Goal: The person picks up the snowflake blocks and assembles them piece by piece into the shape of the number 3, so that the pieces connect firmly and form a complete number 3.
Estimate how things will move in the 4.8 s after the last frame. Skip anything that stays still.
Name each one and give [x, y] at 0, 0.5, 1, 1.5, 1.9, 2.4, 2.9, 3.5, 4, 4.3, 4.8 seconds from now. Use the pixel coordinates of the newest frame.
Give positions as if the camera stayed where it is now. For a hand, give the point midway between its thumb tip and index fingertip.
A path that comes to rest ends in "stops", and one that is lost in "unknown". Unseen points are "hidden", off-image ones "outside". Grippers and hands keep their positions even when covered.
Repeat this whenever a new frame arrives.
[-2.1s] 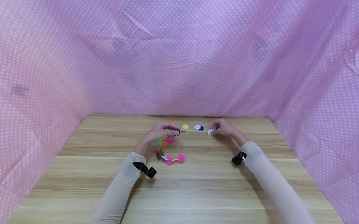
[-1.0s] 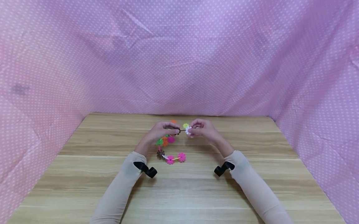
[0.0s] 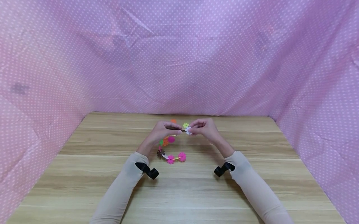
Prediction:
multicolored snowflake block chain: [161, 146] [162, 146] [162, 146] [159, 147] [160, 145] [171, 130] [171, 126] [170, 125] [169, 119] [173, 117] [179, 117]
white snowflake block: [188, 131] [189, 130] [189, 130] [188, 136] [190, 137] [195, 135] [194, 136] [188, 145] [184, 145] stops
right hand: [188, 129] [188, 129] [188, 128] [186, 134] [189, 138] [194, 135] [193, 137] [188, 145] [194, 141] [202, 130] [198, 127]

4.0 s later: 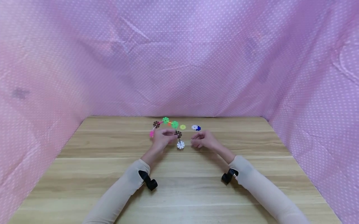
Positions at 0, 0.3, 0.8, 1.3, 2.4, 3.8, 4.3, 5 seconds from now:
multicolored snowflake block chain: [166, 121] [170, 118] [176, 119] stops
white snowflake block: [195, 128] [195, 128] [194, 127] [196, 129] [187, 131] stops
right hand: [191, 142] [198, 131] [194, 128] [195, 129] [185, 132] [185, 130] [184, 130] [193, 124]

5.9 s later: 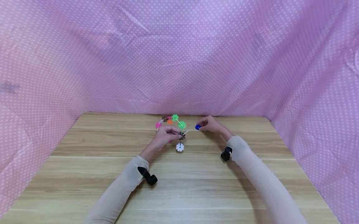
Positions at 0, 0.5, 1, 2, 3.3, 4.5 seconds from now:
multicolored snowflake block chain: [176, 118] [175, 118] [176, 118] [177, 118] [179, 116] [173, 128]
blue snowflake block: [198, 127] [199, 131] [196, 130] [191, 132] [189, 132] [188, 133]
left hand: [179, 136] [179, 136] [179, 136] [179, 136] [179, 135] [171, 131]
right hand: [198, 128] [199, 131] [196, 130] [191, 131] [189, 131] [187, 132]

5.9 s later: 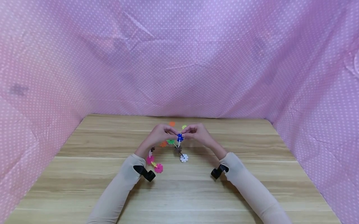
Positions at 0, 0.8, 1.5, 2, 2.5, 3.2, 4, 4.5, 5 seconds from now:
multicolored snowflake block chain: [169, 142] [159, 141] [163, 141] [163, 141] [164, 140] [161, 138] [169, 139] stops
yellow snowflake block: [184, 127] [184, 127] [185, 128] [187, 130] [189, 135] [187, 131] stops
right hand: [181, 135] [187, 129] [184, 129] [186, 131] stops

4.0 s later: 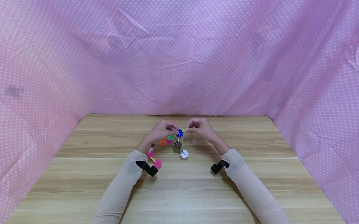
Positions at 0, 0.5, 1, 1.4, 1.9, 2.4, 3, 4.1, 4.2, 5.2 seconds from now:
multicolored snowflake block chain: [168, 138] [169, 138] [170, 138] [169, 137] [169, 140] [166, 139] [156, 136] [153, 136] [153, 136] [158, 137]
white snowflake block: [185, 154] [184, 155] [183, 155] [184, 154] [181, 157] [178, 157] [173, 154] stops
white snowflake block: [179, 139] [179, 140] [179, 140] [179, 139] [177, 142] [175, 142] [167, 139] stops
blue snowflake block: [180, 133] [180, 133] [181, 134] [180, 133] [180, 136] [177, 136] [168, 133] stops
yellow snowflake block: [185, 129] [185, 130] [185, 131] [185, 130] [185, 133] [182, 133] [174, 129] stops
yellow snowflake block: hidden hidden hidden hidden hidden hidden [173, 134] [173, 134] [173, 134] [180, 136]
left hand: [177, 132] [177, 132] [178, 133] [178, 132] [178, 134] [175, 135] [166, 131] stops
right hand: [185, 130] [184, 131] [184, 132] [184, 130] [184, 133] [180, 133] [181, 133] [172, 135] [171, 135] [178, 136]

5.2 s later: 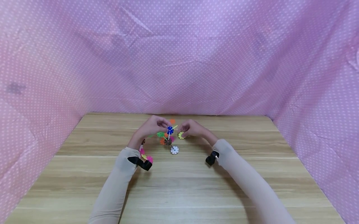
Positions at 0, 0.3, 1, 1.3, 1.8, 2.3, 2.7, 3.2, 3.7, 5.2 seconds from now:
multicolored snowflake block chain: [159, 135] [159, 135] [160, 134] [161, 134] [162, 136] [163, 136] [165, 136] [164, 135] [162, 135] [150, 135]
white snowflake block: [174, 150] [175, 150] [176, 150] [176, 150] [176, 151] [174, 153] [175, 152] [178, 149] [177, 150] [166, 149]
white snowflake block: [169, 137] [170, 136] [170, 136] [171, 136] [171, 137] [170, 138] [171, 138] [171, 136] [170, 137] [159, 136]
blue snowflake block: [170, 130] [171, 130] [172, 129] [172, 130] [173, 131] [173, 132] [174, 132] [173, 129] [172, 131] [159, 131]
yellow snowflake block: [175, 127] [176, 126] [177, 126] [177, 127] [177, 129] [177, 130] [177, 129] [176, 128] [175, 128] [164, 126]
yellow snowflake block: [181, 135] [182, 128] [182, 124] [181, 124] [181, 125] [181, 127] [180, 126] [180, 125] [179, 125] [169, 124]
right hand: [179, 135] [181, 128] [182, 123] [181, 123] [180, 124] [180, 125] [180, 125] [180, 123] [180, 124] [169, 139]

